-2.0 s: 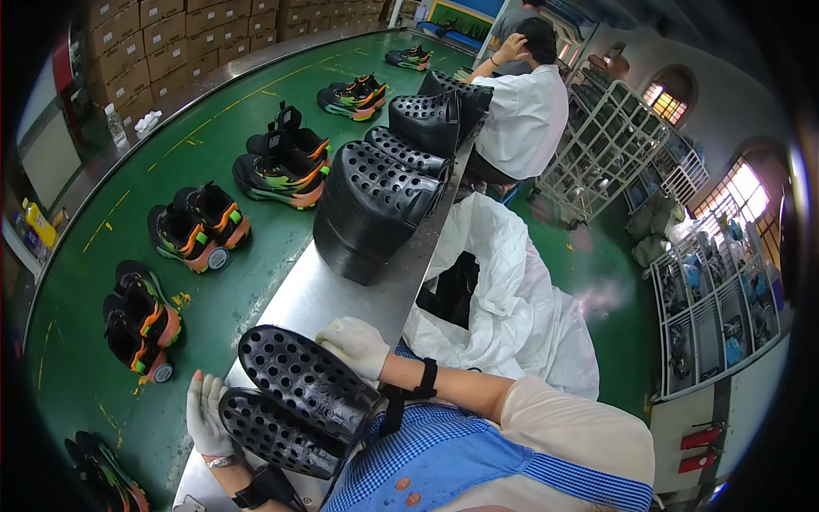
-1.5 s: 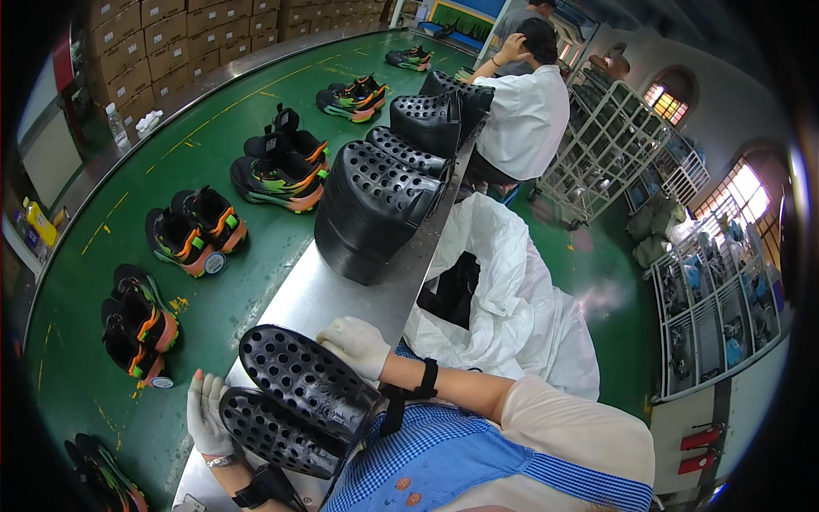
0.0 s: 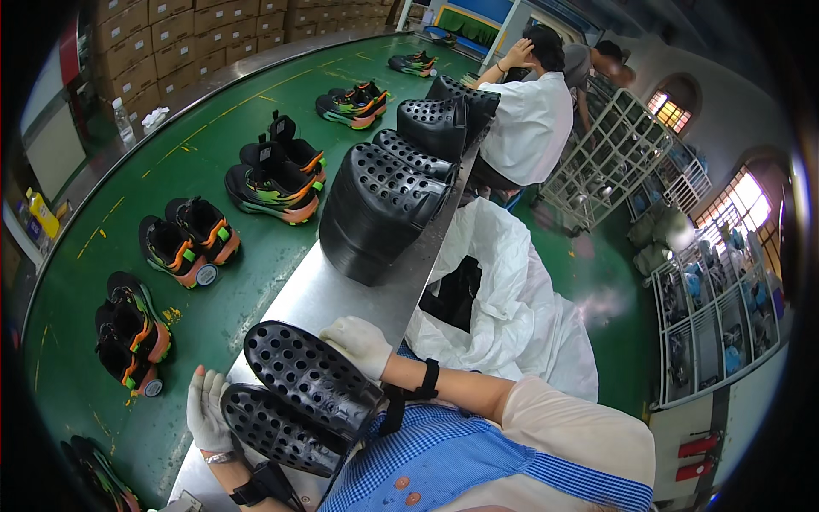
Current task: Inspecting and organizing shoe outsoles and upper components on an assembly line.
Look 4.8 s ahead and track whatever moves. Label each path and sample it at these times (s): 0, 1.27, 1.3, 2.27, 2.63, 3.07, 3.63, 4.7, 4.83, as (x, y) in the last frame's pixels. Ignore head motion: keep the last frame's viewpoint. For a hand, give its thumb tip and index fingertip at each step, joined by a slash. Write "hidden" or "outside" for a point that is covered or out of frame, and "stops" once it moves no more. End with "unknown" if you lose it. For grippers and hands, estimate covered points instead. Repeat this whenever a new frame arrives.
left hand: (188, 385)/(198, 367) (195, 373)/(205, 356) (196, 373)/(206, 355) (201, 364)/(211, 346) (204, 361)/(214, 343) (206, 356)/(216, 339) (209, 350)/(218, 334) (213, 348)/(222, 329) (220, 340)/(227, 324)

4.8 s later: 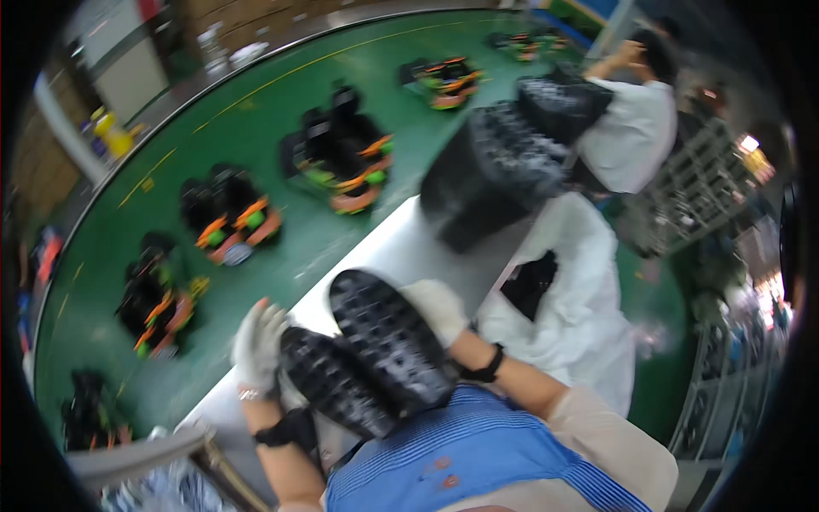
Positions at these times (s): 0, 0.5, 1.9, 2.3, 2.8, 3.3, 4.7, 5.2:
small black, orange and green sneaker: (244, 204) (244, 204) (244, 204) (241, 197) (247, 177) (236, 191) (237, 209) (237, 209)
black perforated shoe insert: (514, 151) (514, 151) (514, 151) (514, 151) (514, 151) (514, 151) (524, 130) (512, 96)
left hand: (248, 318)/(260, 300) (249, 301)/(254, 291) (241, 244)/(222, 247) (268, 230)/(254, 230) (287, 240)/(280, 243) (281, 227)/(268, 243) (295, 283)/(324, 273) (307, 196)/(308, 182)
right hand: (401, 306)/(399, 304) (412, 298)/(408, 296) (419, 288)/(414, 286) (422, 286)/(417, 284) (428, 280)/(423, 277) (430, 274)/(425, 272) (560, 157)/(556, 133) (562, 147)/(562, 102)

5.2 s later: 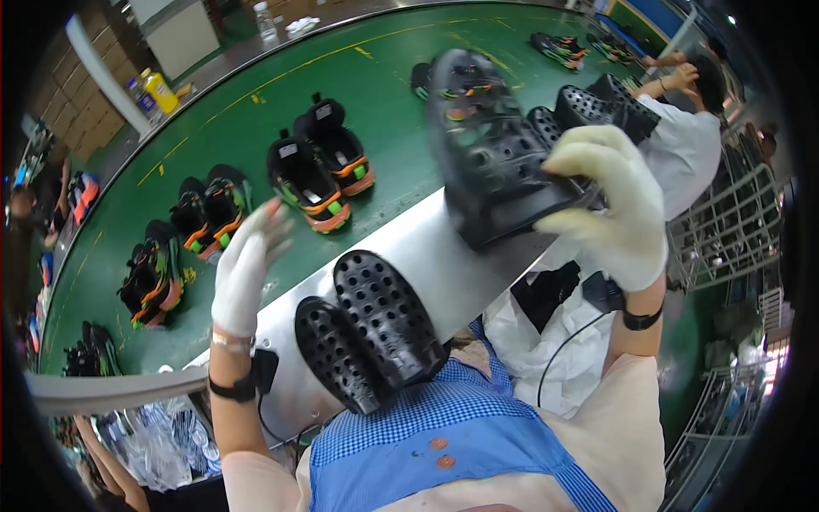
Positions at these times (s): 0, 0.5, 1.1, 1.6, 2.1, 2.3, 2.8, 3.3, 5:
large black sneaker, left foot: (307, 186) (307, 186) (307, 186) (299, 179) (296, 177) (294, 181) (296, 178) (293, 187) (284, 188)
black perforated shoe insert: (493, 138) (275, 167) (324, 167) (308, 169) hidden hidden hidden hidden hidden
black perforated shoe insert: hidden (543, 153) (543, 153) (543, 153) (543, 153) (543, 153) (543, 153) (543, 153) (332, 132)
left hand: (257, 229)/(273, 204) (225, 141)/(242, 123) (310, 194)/(304, 188) (339, 209)/(330, 204) (351, 222)/(340, 218) (347, 220)/(339, 216) (351, 222)/(336, 219) (326, 230)/(305, 224) (326, 131)/(331, 124)
right hand: (543, 224)/(553, 163) (303, 211)/(313, 147) (344, 170)/(370, 155) (316, 173)/(330, 162) (308, 193)/(320, 183) (304, 193)/(311, 185) (301, 183)/(307, 177) (536, 161)/(536, 149) (374, 173)/(375, 135)

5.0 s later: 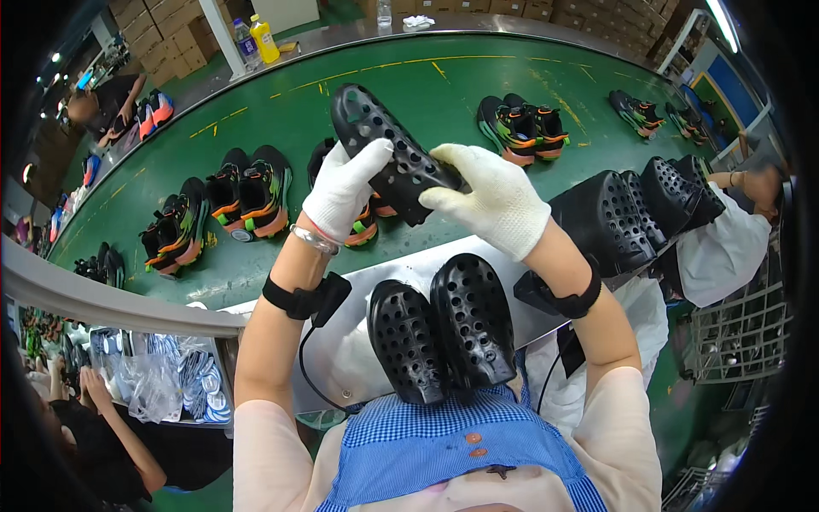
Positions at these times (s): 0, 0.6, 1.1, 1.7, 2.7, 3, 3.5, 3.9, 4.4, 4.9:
large black sneaker, left foot: (348, 218) (348, 218) (348, 218) (348, 218) (348, 218) (348, 218) (345, 191) (333, 188) (343, 196) (327, 180)
large black sneaker, right foot: (385, 204) (371, 158) (385, 172) (372, 175) (376, 182) (383, 182) (398, 180) stops
black perforated shoe insert: (388, 151) (423, 176) (401, 181) hidden hidden hidden hidden hidden hidden hidden
left hand: (384, 144)/(391, 136) (400, 197)/(392, 192) (410, 219)/(404, 216) (408, 227)/(405, 228) (401, 234)/(383, 231) (401, 230)/(380, 222) (367, 184)/(346, 159) (360, 186)/(344, 172) (346, 178)/(319, 170) (351, 184)/(326, 191)
right hand: (423, 202)/(435, 159) (447, 190)/(473, 182) (410, 178)/(439, 173) (380, 196)/(388, 186) (391, 181)/(392, 174) (496, 206)/(494, 199) (529, 303)/(527, 298) (534, 301)/(532, 296) (536, 295)/(534, 292) (539, 294)/(536, 292)

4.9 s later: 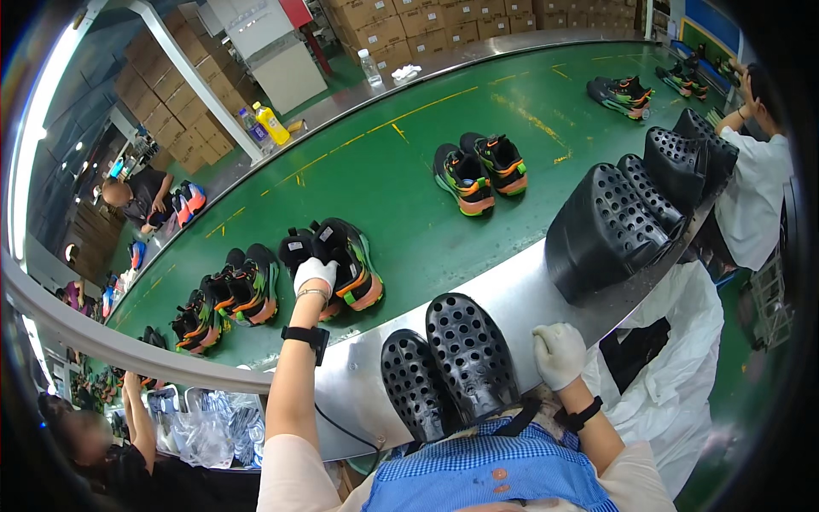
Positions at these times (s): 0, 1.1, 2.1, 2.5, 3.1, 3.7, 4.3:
left hand: (336, 261)/(319, 270) (369, 394)/(347, 369) (383, 415)/(370, 392) (384, 408)/(367, 388) (389, 401)/(373, 382) (390, 398)/(377, 380) unknown
right hand: (540, 338)/(536, 336) (544, 329)/(543, 327) (552, 329)/(550, 326) (542, 330)/(541, 325) (547, 322)/(547, 324) (544, 323)/(544, 317) (549, 315)/(548, 317)

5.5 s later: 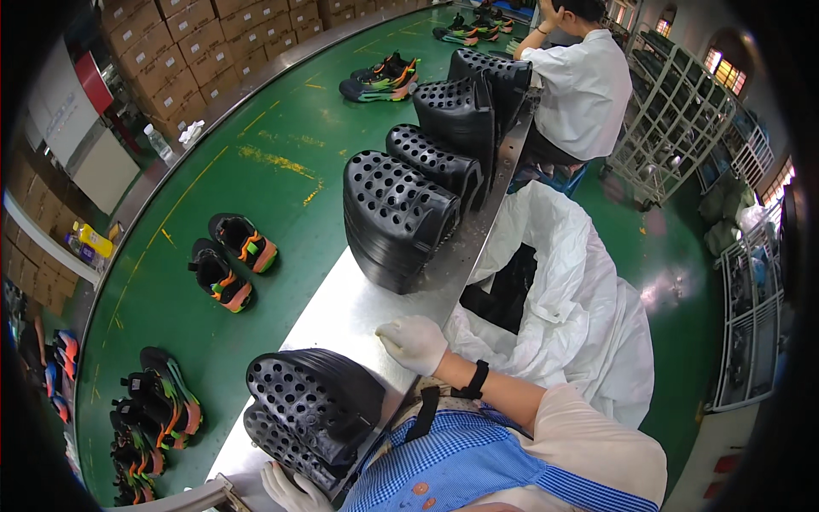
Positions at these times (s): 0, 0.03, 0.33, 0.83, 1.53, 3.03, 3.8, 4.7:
left hand: (294, 473)/(274, 464) (294, 473)/(274, 464) (300, 480)/(278, 469) (303, 473)/(281, 463) (305, 471)/(281, 461) stops
right hand: (385, 340)/(381, 335) (386, 339)/(381, 336) (387, 342)/(382, 335) (393, 322)/(390, 322) (400, 315)/(396, 312) (412, 322)/(409, 302) (413, 322)/(410, 299) (412, 331)/(408, 305)

